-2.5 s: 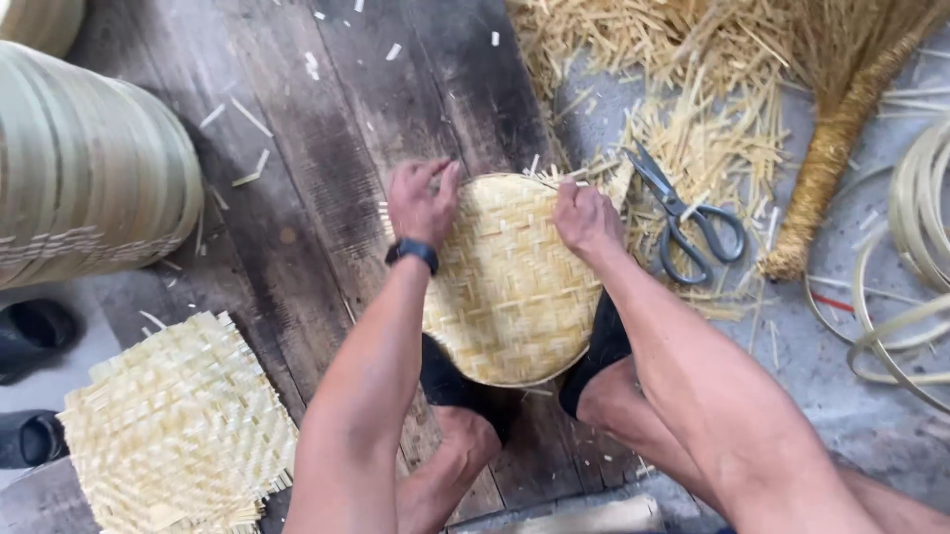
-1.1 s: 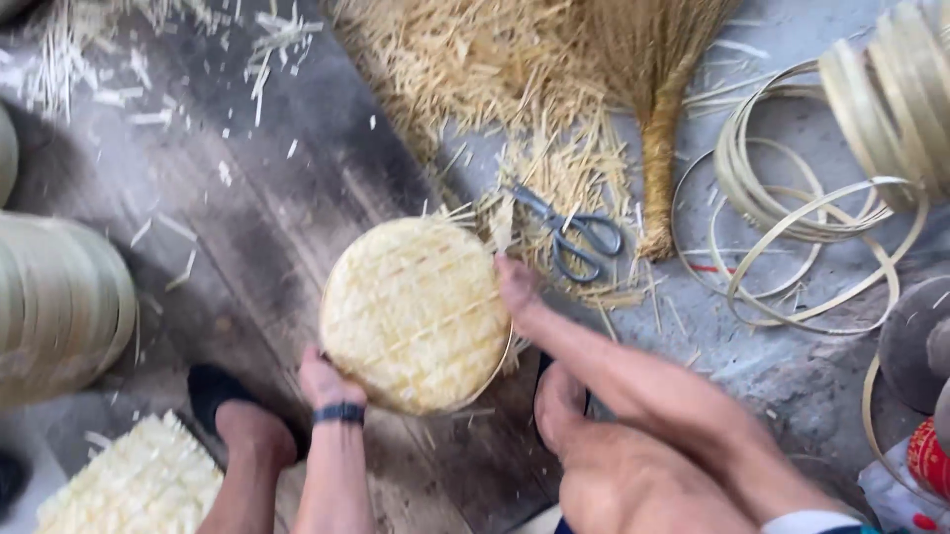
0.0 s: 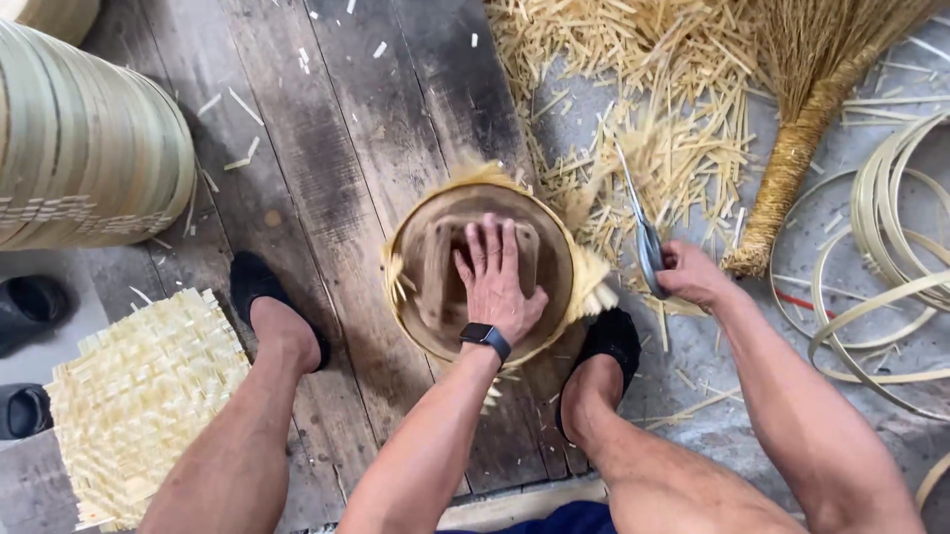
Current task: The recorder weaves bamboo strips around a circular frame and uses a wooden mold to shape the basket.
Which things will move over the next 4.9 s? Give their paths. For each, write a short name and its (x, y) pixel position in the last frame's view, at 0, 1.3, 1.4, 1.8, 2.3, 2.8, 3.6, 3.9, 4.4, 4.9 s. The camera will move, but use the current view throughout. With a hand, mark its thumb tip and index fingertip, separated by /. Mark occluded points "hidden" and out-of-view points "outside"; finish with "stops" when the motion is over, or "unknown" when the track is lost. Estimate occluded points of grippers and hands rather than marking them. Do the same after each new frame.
large metal scissors: (646, 237) (562, 207) (564, 211) (557, 207) (557, 201) (570, 213) (564, 203) (579, 212) (574, 209) (581, 213)
left hand: (543, 289)/(499, 220) (511, 327)/(533, 257) (510, 328)/(533, 258) (487, 336)/(537, 285) (533, 317)/(492, 256) (515, 339)/(500, 269) (538, 275)/(453, 237) (533, 294)/(471, 233) (523, 324)/(496, 242) (501, 341)/(516, 257)
right hand: (653, 283)/(654, 263) (580, 229)/(615, 213) (585, 227)/(614, 219) (581, 220)/(611, 207) (591, 211)/(608, 201) (600, 215)/(615, 216) (576, 225)/(607, 202) (609, 220)/(627, 221) (602, 223)/(616, 210) (602, 219)/(624, 212)

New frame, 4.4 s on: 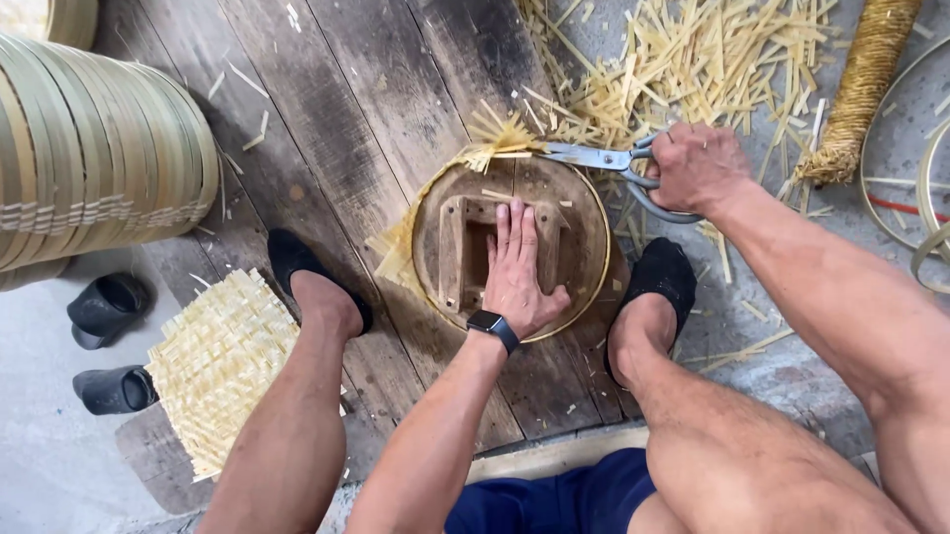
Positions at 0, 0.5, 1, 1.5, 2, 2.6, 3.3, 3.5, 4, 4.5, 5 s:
round wooden mold: (511, 249) (513, 248) (499, 244) (512, 250) (515, 249) (518, 249) (522, 246) (522, 244) (532, 256) (523, 244) (514, 257)
large metal scissors: (616, 160) (626, 164) (618, 166) (621, 162) (621, 162) (601, 158) (614, 141) (698, 88) (725, 116) stops
left hand: (563, 296)/(526, 209) (541, 314)/(549, 224) (568, 249)/(488, 219) (566, 291)/(519, 220) (547, 316)/(534, 235) (514, 314)/(539, 249) (511, 315)/(552, 261) (534, 251)/(547, 245) (580, 173)/(567, 165) (462, 152)/(456, 170) (440, 205)/(431, 205)
right hand: (651, 172)/(668, 155) (651, 167)/(678, 156) (631, 178)/(678, 161) (638, 174)/(679, 157) (626, 170)/(673, 159) (618, 163)/(657, 142) (666, 149)/(683, 155) (705, 132)/(753, 123) (609, 241)/(619, 241) (618, 249)/(628, 245) (612, 259)/(623, 253)

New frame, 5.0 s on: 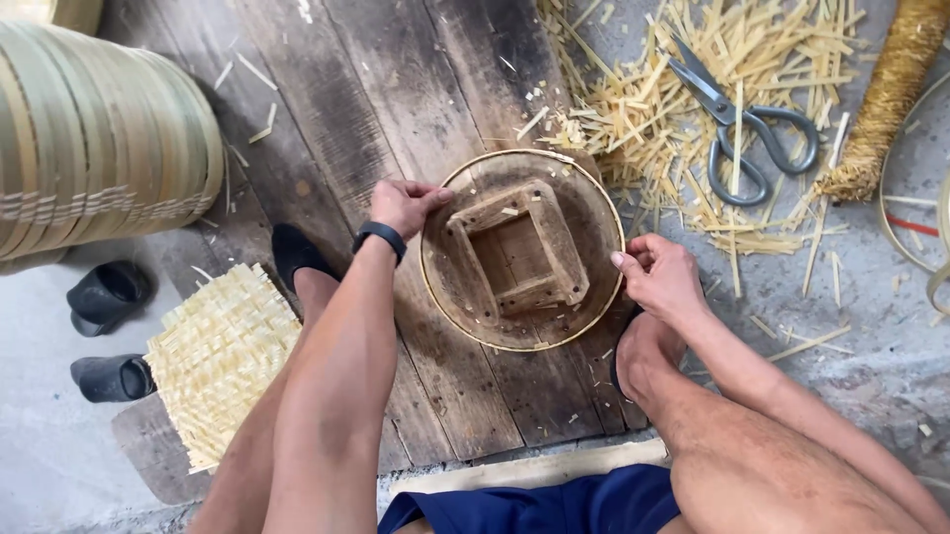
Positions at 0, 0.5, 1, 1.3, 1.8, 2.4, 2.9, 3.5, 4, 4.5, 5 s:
round woven bamboo basket: (521, 249) (545, 227) (545, 195) (549, 207) (538, 184) (463, 207) outside stops
round wooden mold: (518, 251) (538, 231) (540, 201) (538, 216) (541, 222) (636, 290) (560, 239) (547, 233) (532, 206) hidden hidden
woven bamboo mat: (223, 360) (223, 360) (223, 360) (223, 360) (223, 360) (223, 360) (223, 360) (251, 364) (209, 371) (391, 268) (511, 236)
left hand: (446, 195)/(436, 195) (451, 267)/(452, 274) (514, 301)/(504, 303) (507, 298)/(502, 304) (462, 327)/(426, 261) (447, 298)/(458, 290) (306, 265)/(295, 224) (351, 338)/(304, 346) (245, 373)/(250, 371) (339, 450)/(352, 389) (439, 266)/(400, 254)
right hand: (618, 257)/(629, 251) (637, 246)/(650, 220) (636, 242)/(650, 242) (637, 238)/(665, 212) (547, 224)/(529, 196) (727, 249)/(676, 250) (656, 198)/(614, 193) (659, 278)/(654, 278) (647, 271)/(654, 277) (675, 215)/(622, 227) (615, 210)/(631, 195)

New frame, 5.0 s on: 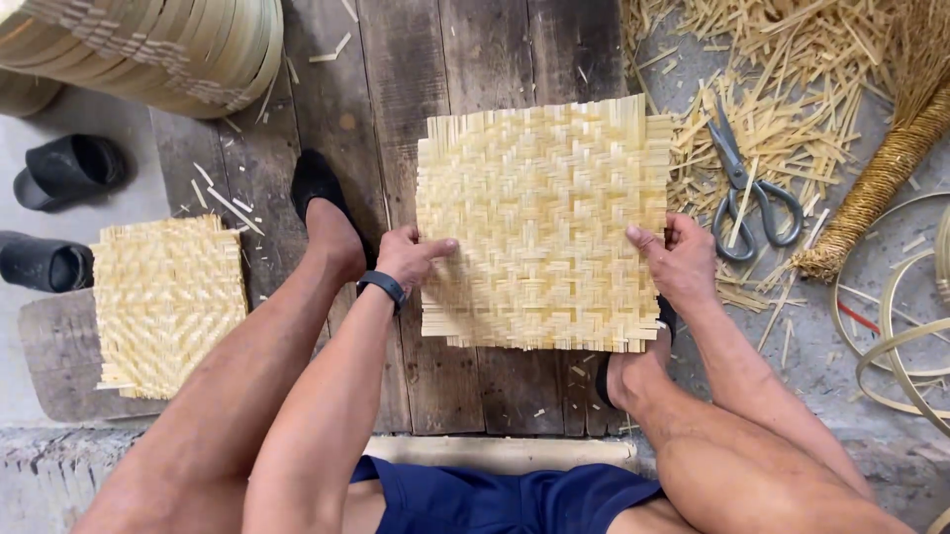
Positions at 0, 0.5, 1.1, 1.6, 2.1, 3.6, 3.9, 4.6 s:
woven bamboo mat: (542, 225) (533, 214) (539, 218) (529, 224) (519, 218) (523, 228) stops
thin bamboo hoop: (908, 356) (908, 356) (908, 356) (908, 356) (908, 356) (713, 398) (716, 418) (785, 316)
left hand: (452, 239)/(413, 218) (452, 240)/(437, 242) (445, 234)/(433, 234) (450, 241)/(435, 233) (447, 233)/(425, 220) (411, 193)/(455, 203) (417, 221)/(470, 244) (609, 336)/(737, 417)
right hand: (632, 228)/(642, 222) (536, 280)/(532, 232) (539, 285)/(536, 232) (863, 319)/(935, 321) outside outside outside outside

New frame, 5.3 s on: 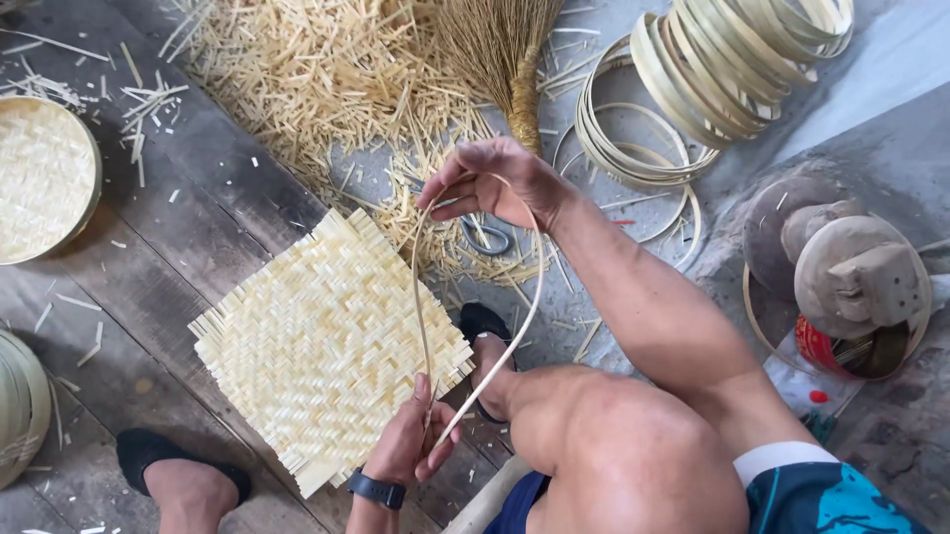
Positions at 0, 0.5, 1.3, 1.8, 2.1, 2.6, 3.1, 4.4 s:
thin bamboo hoop: (478, 289) (461, 247) hidden hidden hidden hidden hidden hidden
thin bamboo hoop: (638, 215) (638, 215) (639, 211) (337, 357) outside outside (65, 485) (296, 347)
left hand: (416, 371)/(455, 434) (381, 337)/(431, 380) (310, 315)/(297, 303) (392, 325)/(386, 297) (138, 385)/(244, 432) (171, 366)/(287, 388) (82, 422)/(122, 413) (225, 377)/(225, 374)
right hand: (464, 141)/(435, 173) (494, 122)/(476, 164) (633, 300)/(632, 291) (434, 300)/(390, 264) (262, 456)/(231, 435) (287, 369)/(284, 363) (260, 266)/(248, 258) (391, 267)/(391, 250)

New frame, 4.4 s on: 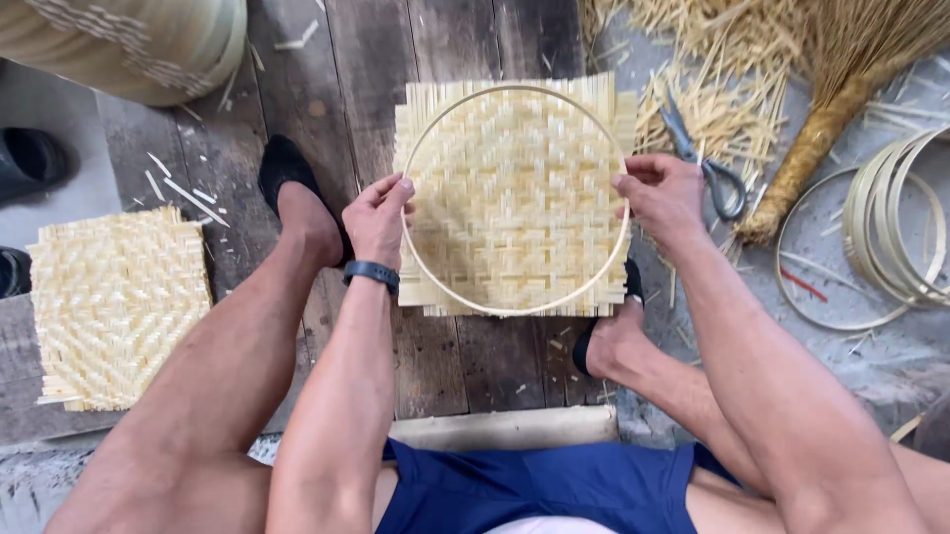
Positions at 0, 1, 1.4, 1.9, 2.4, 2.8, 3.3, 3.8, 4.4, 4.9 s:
woven bamboo mat: (514, 197) (514, 197) (514, 197) (508, 199) (534, 178) (527, 197) (527, 205) (519, 217) (493, 210) (485, 242)
thin bamboo hoop: (515, 200) (520, 202) (519, 207) (510, 207) (537, 188) (527, 199) (527, 204) (519, 217) (493, 212) (485, 244)
left hand: (403, 180)/(399, 176) (424, 208)/(416, 185) (425, 213)/(418, 204) (436, 166)/(412, 148) (520, 95)/(522, 85) (520, 90)/(517, 116) (537, 90)/(517, 126) (449, 139)/(445, 160) (356, 159)/(328, 156) (367, 221)/(394, 226)
right hand: (616, 184)/(623, 167) (615, 199)/(622, 193) (614, 202)/(623, 195) (532, 246)/(563, 170) (496, 268)/(494, 226) (539, 114)/(552, 130) (594, 112)/(589, 143) (586, 125)/(575, 164) (758, 115)/(786, 139) (587, 206)/(559, 213)

